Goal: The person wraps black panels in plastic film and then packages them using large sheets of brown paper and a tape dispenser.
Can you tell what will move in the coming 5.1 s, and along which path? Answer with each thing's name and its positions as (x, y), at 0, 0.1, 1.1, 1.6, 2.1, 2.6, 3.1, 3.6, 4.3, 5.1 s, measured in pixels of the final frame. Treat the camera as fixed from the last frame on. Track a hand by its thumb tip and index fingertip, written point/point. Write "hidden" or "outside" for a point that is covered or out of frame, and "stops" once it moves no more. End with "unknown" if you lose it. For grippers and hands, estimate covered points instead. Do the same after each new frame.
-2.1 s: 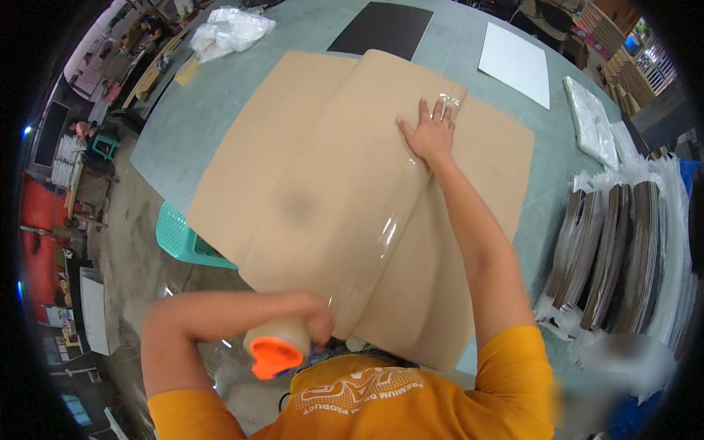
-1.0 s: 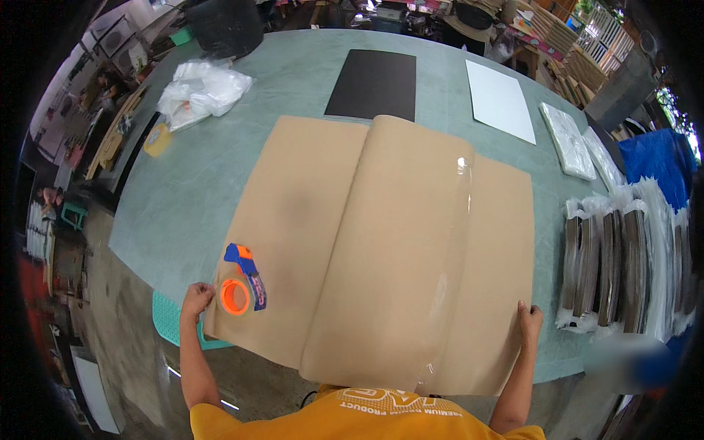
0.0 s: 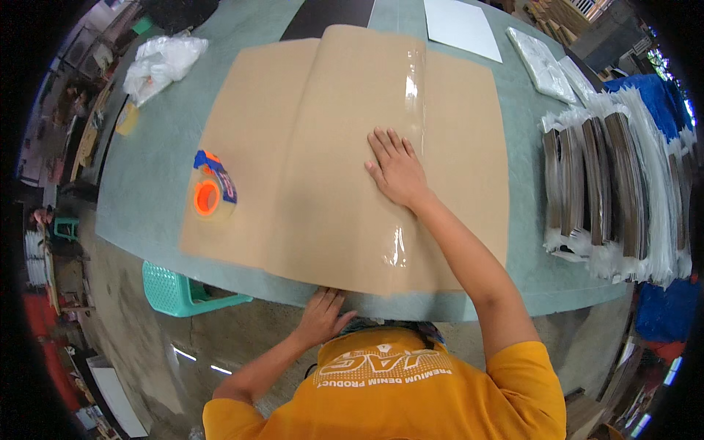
brown paper-wrapped package: (354, 159) (351, 163) (354, 159) (346, 153) (343, 150) (345, 155) (343, 160) (349, 139) (342, 139) (349, 135)
left hand: (353, 311)/(345, 290) (404, 299)/(389, 271) (329, 304)/(331, 292) (340, 146)/(334, 121) (316, 269)/(320, 245) (299, 201)/(308, 212) (317, 283)/(322, 285) (317, 229)/(336, 222) (323, 248)/(333, 237) (342, 216)/(325, 200)
right hand: (369, 162)/(374, 136) (370, 163)/(375, 135) (350, 282)/(354, 258) (302, 262)/(311, 242) (323, 251)/(333, 232) (419, 213)/(407, 233) (371, 280)/(365, 280) (391, 238)/(383, 206) (351, 231)/(331, 200) (381, 220)/(387, 204)

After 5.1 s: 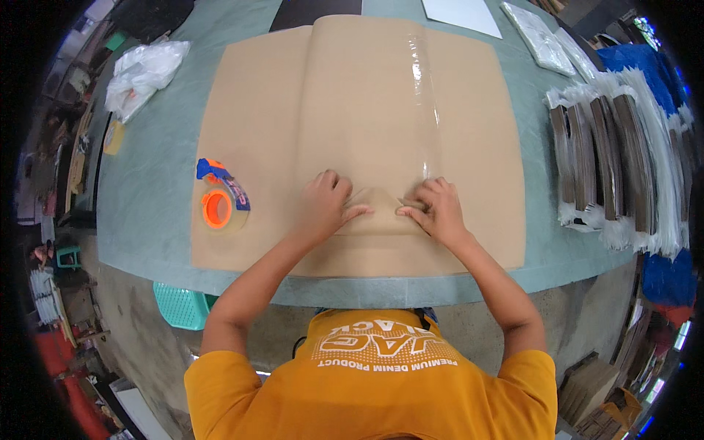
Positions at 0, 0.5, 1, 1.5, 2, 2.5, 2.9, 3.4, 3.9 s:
orange and blue tape dispenser: (222, 198) (219, 183) (374, 221) (311, 197) (319, 194) (280, 196) (231, 158) (202, 170) (201, 178)
brown paper-wrapped package: (370, 126) (364, 127) (376, 117) (374, 128) (368, 129) (369, 130) (371, 128) (406, 137) (430, 158)
left hand: (366, 211)/(347, 196) (241, 181)/(217, 173) (368, 217)/(397, 192) (324, 215)/(336, 186) (337, 209)/(346, 182) (269, 213)/(271, 197) (229, 170)/(223, 147) (227, 139)/(219, 111) (375, 153)/(359, 163)
right hand: (407, 211)/(411, 194) (368, 192)/(359, 194) (423, 176)/(391, 175) (425, 181)/(416, 183) (422, 184)/(455, 161) (362, 170)/(383, 143) (357, 168)/(395, 136) (453, 236)/(481, 194) (481, 169)/(492, 167)

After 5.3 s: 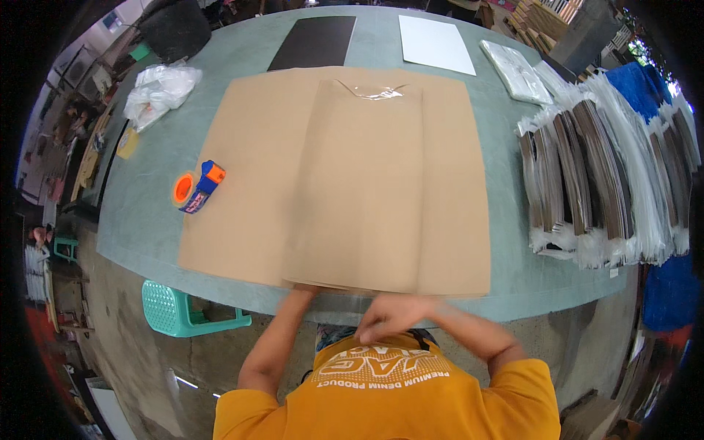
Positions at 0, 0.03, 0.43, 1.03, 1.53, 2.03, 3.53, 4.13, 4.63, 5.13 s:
left hand: (342, 271)/(339, 253) (353, 275)/(349, 258) (372, 283)/(368, 264) (354, 286)/(357, 264) (337, 176)/(335, 159) (328, 274)/(331, 259) (372, 158)/(376, 132) (325, 263)/(348, 253) (314, 268)/(333, 257) (344, 274)/(343, 271)
right hand: (362, 311)/(361, 301) (364, 295)/(361, 288) (386, 164)/(395, 144) (371, 282)/(380, 258) (301, 277)/(311, 258) (350, 257)/(357, 242) (377, 156)/(387, 134) (403, 265)/(399, 230) (355, 263)/(335, 219) (382, 258)/(361, 229)

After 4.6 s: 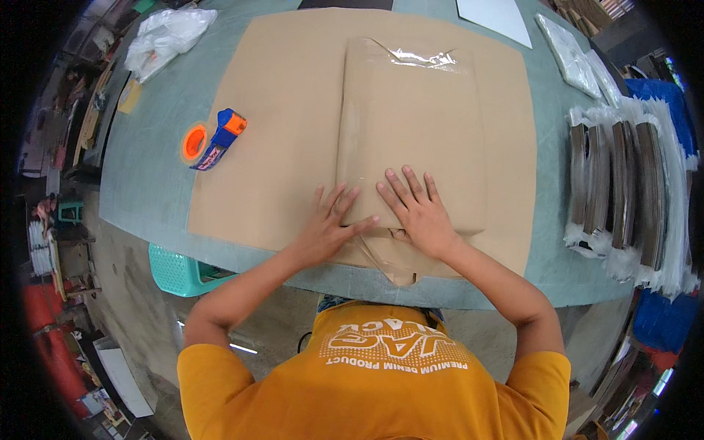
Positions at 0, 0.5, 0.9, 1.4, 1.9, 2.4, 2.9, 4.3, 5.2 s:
orange and blue tape dispenser: (211, 141) (211, 141) (211, 141) (211, 141) (211, 141) (379, 131) (403, 170) (317, 152) (292, 143)
brown paper-wrapped package: (410, 143) (408, 143) (413, 146) (411, 138) (415, 129) (424, 133) (423, 130) (411, 134) (403, 125)
left hand: (350, 236)/(375, 227) (385, 246)/(384, 242) (375, 235)/(385, 228) (391, 203)/(374, 190) (291, 138)/(276, 125) (361, 135)/(381, 121) (393, 182)/(410, 168) (335, 168)/(344, 153) (282, 140)/(286, 116)
right hand: (397, 234)/(382, 185) (427, 230)/(409, 198) (464, 236)/(460, 207) (435, 210)/(446, 205) (419, 169)/(401, 172) (448, 170)/(422, 160) (463, 179)/(451, 175) (376, 221)/(420, 173) (414, 152)/(441, 138)

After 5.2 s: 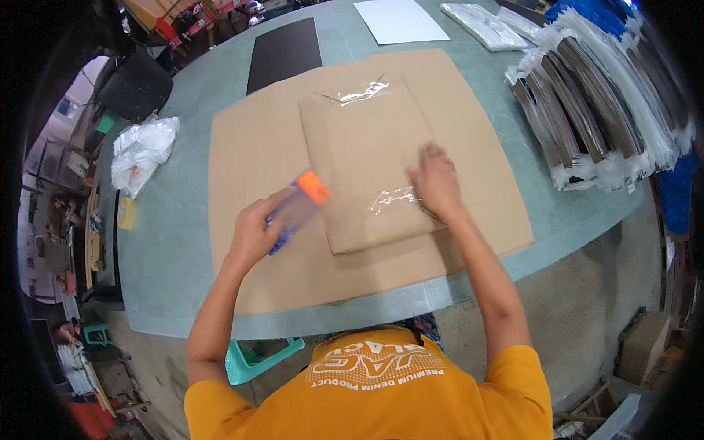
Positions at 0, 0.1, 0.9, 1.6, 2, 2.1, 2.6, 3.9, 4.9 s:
orange and blue tape dispenser: (288, 212) (308, 211) (358, 216) (298, 230) (317, 203) (281, 215) (261, 214) (269, 220) (269, 220)
brown paper-wrapped package: (372, 162) (377, 162) (384, 160) (379, 161) (376, 161) (374, 168) (376, 162) (466, 200) (154, 321)
left hand: (280, 211)/(275, 191) (306, 213)/(307, 189) (371, 219)/(373, 197) (315, 241)/(322, 217) (333, 244)/(338, 235) (299, 248)/(303, 244) (303, 217)/(290, 192) (427, 178)/(419, 194) (187, 303)/(176, 298)
right hand: (390, 180)/(406, 158) (406, 172)/(413, 162) (468, 178)/(471, 172) unknown

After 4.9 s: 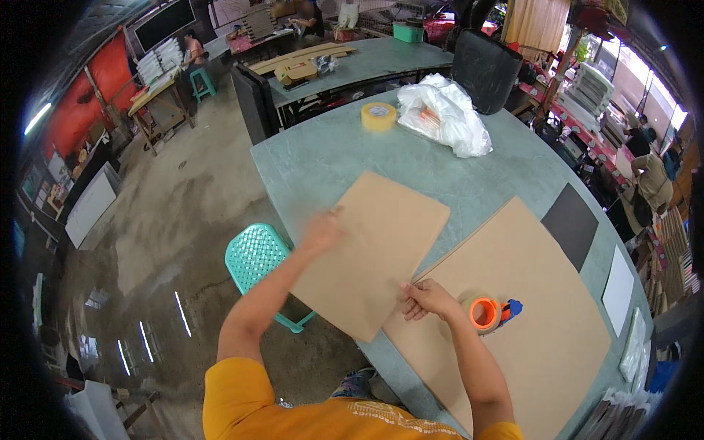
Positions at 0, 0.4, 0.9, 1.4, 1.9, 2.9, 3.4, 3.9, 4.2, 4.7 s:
brown paper-wrapped package: (368, 251) (365, 220) (347, 150) (345, 137) (352, 143) (579, 370) stops
left hand: (355, 244)/(348, 224) (384, 280)/(391, 247) (358, 195)/(367, 176) (357, 181)/(368, 163) (361, 179)/(362, 163) (567, 393)/(571, 384) unknown
right hand: (404, 287)/(407, 301) (422, 299)/(422, 304) (414, 321)/(413, 327) (419, 311)/(420, 323) (415, 319)/(416, 323) outside outside outside unknown

